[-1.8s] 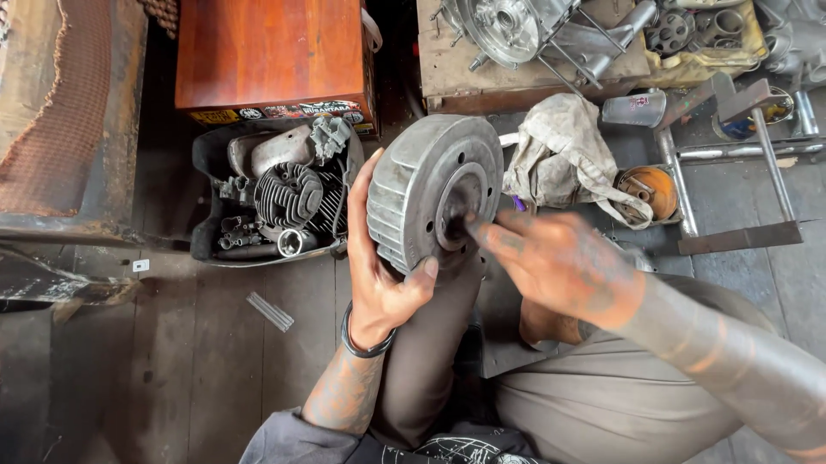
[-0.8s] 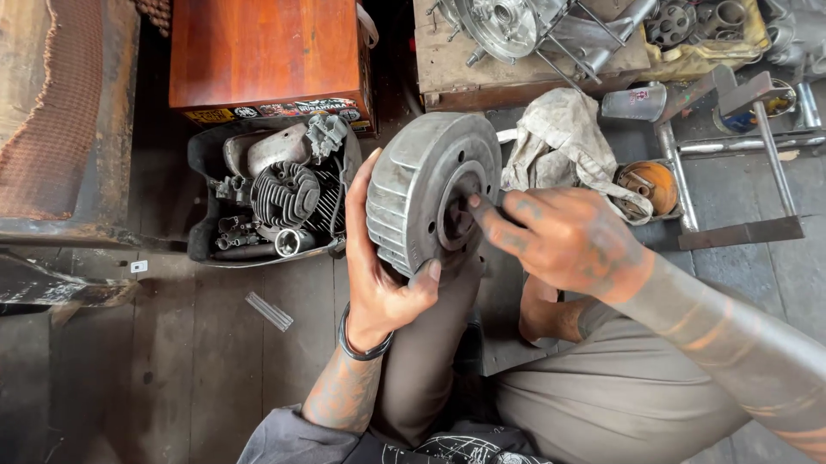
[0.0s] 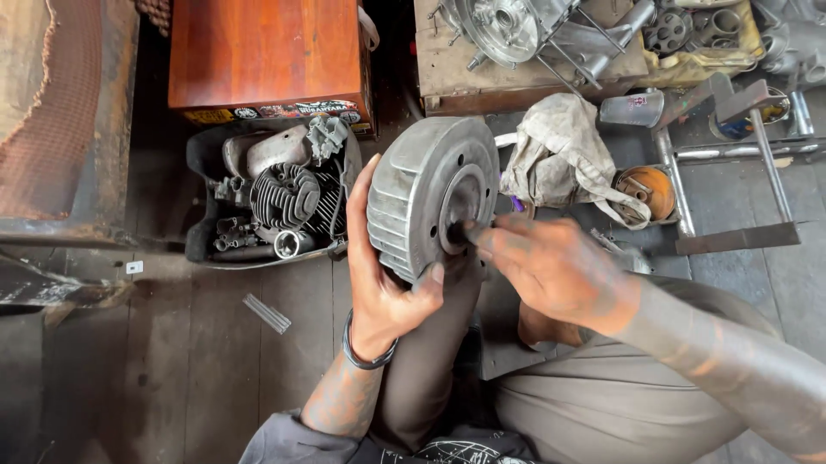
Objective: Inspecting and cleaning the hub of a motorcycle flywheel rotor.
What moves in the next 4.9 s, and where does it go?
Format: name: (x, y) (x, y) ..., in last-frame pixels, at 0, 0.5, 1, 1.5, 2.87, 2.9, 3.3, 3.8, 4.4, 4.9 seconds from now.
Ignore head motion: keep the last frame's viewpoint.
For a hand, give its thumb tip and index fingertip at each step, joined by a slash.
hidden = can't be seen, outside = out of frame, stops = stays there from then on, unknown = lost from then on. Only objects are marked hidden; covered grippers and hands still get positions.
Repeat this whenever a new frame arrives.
folded dark sandpaper piece: (465, 232) (462, 221) (472, 240) (472, 245) (467, 243) (466, 243) (470, 239) (491, 212) (482, 244) (483, 206)
left hand: (441, 274)/(368, 160) (437, 273)/(362, 163) (441, 275)/(367, 163) (444, 280)/(367, 167) (437, 267)/(361, 173) (438, 267)/(361, 175) (436, 269)/(368, 171) (453, 268)/(382, 172) (452, 275)/(381, 177) (440, 270)/(368, 172)
right hand: (484, 248)/(475, 249) (477, 237)/(462, 232) (481, 250)/(463, 244) (493, 255)/(474, 247) (483, 252)/(470, 241) (484, 252)/(471, 246) (483, 248)/(465, 239) (518, 230)/(484, 220) (495, 256)/(478, 248) (516, 213)/(469, 206)

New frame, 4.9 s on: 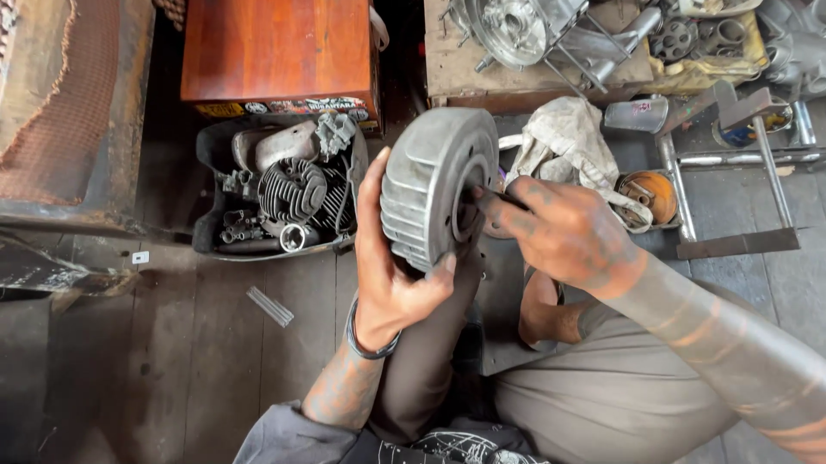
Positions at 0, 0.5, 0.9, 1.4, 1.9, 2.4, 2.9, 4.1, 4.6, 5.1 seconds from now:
folded dark sandpaper piece: (490, 197) (461, 224) (461, 233) (481, 211) (476, 204) (475, 238) (468, 202) (473, 202) (469, 218) (467, 201)
left hand: (448, 255)/(381, 158) (441, 256)/(368, 167) (433, 263)/(366, 168) (446, 273)/(382, 174) (445, 262)/(374, 168) (445, 268)/(374, 169) (447, 257)/(385, 160) (449, 252)/(393, 157) (438, 253)/(390, 156) (430, 256)/(378, 159)
right hand: (522, 205)/(477, 196) (481, 244)/(465, 229) (479, 247)/(463, 240) (496, 235)/(482, 222) (507, 223)/(472, 206) (482, 251)/(462, 242) (493, 217)/(473, 208) (497, 224)/(479, 214) (506, 238)/(474, 222) (498, 217)/(464, 206)

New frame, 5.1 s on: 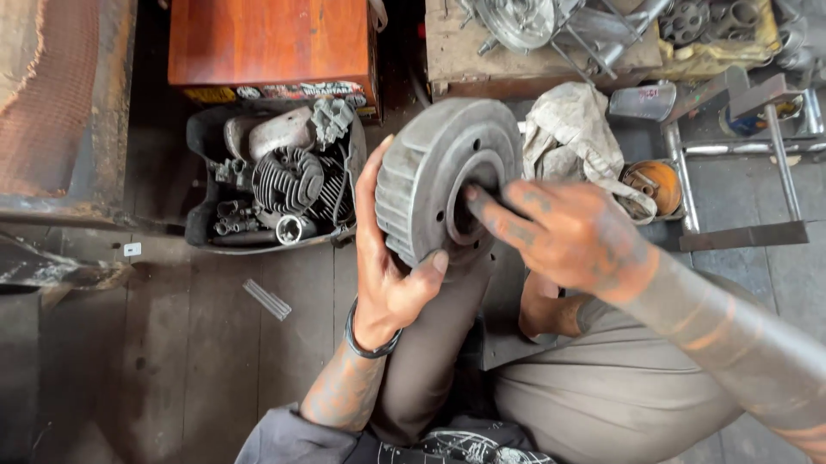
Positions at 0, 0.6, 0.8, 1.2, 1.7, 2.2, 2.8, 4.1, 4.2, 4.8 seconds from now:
folded dark sandpaper piece: (478, 195) (468, 199) (467, 220) (476, 205) (469, 208) (475, 194) (484, 200) (477, 194) (474, 204) (474, 205)
right hand: (510, 212)/(474, 200) (510, 212)/(479, 210) (502, 243)/(476, 219) (511, 227)/(484, 212) (497, 231)/(477, 218) (508, 210)/(484, 206) (508, 222)/(489, 213) (512, 206)/(482, 203) (500, 229)/(476, 207) (494, 235)/(471, 215)

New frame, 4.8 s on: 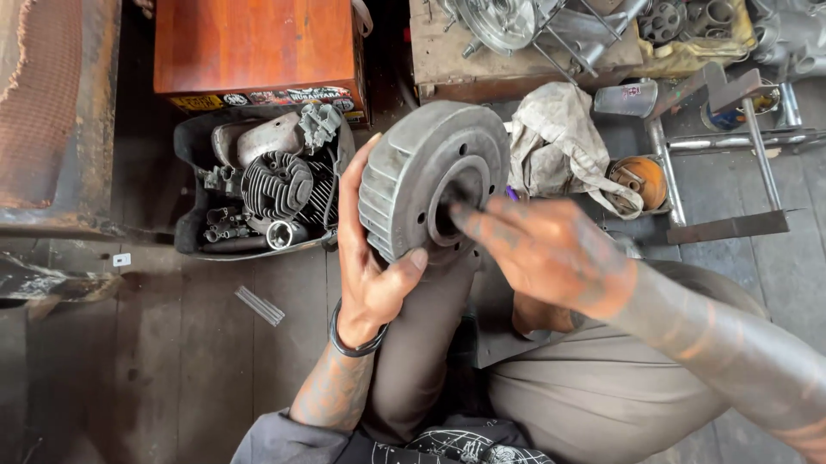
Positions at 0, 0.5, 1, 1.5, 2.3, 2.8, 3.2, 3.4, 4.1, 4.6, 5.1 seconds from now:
right hand: (478, 232)/(454, 212) (490, 203)/(467, 203) (486, 227)/(460, 214) (474, 233)/(454, 218) (483, 215)/(458, 206) (488, 218)/(457, 202) (487, 223)/(450, 207) (504, 209)/(468, 209) (499, 237)/(458, 222) (481, 234)/(459, 215) (489, 205)/(462, 197)

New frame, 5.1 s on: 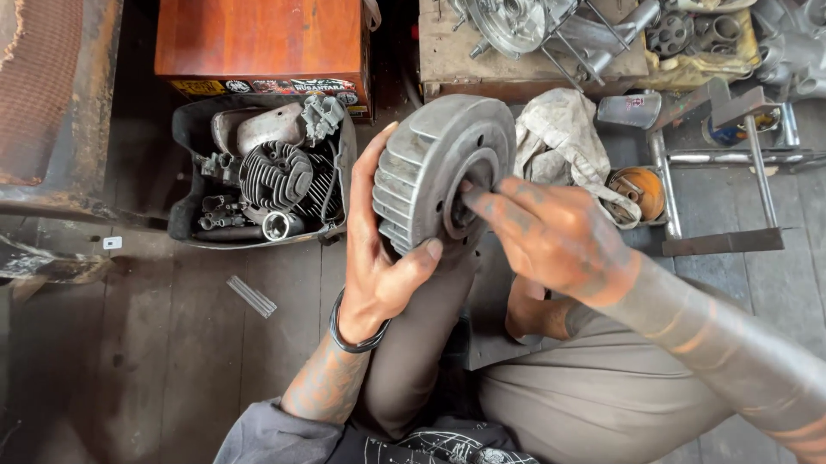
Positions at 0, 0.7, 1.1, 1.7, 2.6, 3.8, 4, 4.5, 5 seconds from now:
round finned grey metal rotor: (443, 177) (447, 178) (447, 179) (447, 178) (455, 174) (331, 166) (266, 166) (144, 220) (184, 219)
folded dark sandpaper piece: (467, 188) (456, 205) (466, 204) (470, 193) (478, 188) (647, 238) (686, 258) (690, 287) (626, 274)
left hand: (437, 242)/(392, 134) (431, 239)/(391, 130) (432, 238)/(392, 129) (429, 239)/(395, 129) (438, 240)/(396, 133) (293, 225)/(257, 140) (270, 228)/(238, 235) (102, 282)/(108, 251) (207, 257)/(157, 289)
right hand: (498, 204)/(471, 195) (498, 227)/(459, 214) (515, 224)/(467, 208) (504, 224)/(464, 203) (506, 218)/(476, 199) (667, 241)/(631, 218) (712, 269)/(676, 245) (696, 312)/(702, 292) (638, 291)/(607, 276)

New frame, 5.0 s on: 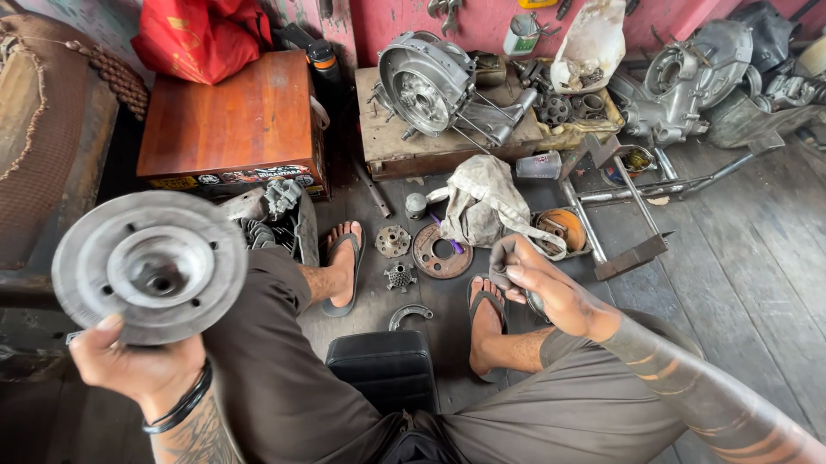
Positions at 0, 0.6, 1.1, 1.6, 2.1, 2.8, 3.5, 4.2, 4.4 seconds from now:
round finned grey metal rotor: (151, 267) (373, 198) (389, 191) (402, 199) (398, 209) (350, 188) (339, 185) (340, 193) (344, 195)
folded dark sandpaper piece: (503, 262) (495, 210) (512, 168) (529, 154) (529, 157) (484, 162) (410, 214) (388, 228) (392, 235)
left hand: (170, 299)/(122, 327) (299, 210)/(327, 159) (327, 214)/(353, 138) (331, 204)/(386, 146) (331, 222)/(385, 158) (310, 221)/(326, 153) (334, 222)/(318, 157) (339, 229)/(308, 174) (340, 229)/(312, 174)
right hand: (512, 271)/(494, 268) (499, 215)/(487, 226) (514, 164)/(510, 158) (528, 147)/(526, 141) (515, 160)/(524, 148) (487, 166)/(477, 159) (423, 233)/(416, 189) (397, 231)/(399, 230) (395, 244)/(403, 225)

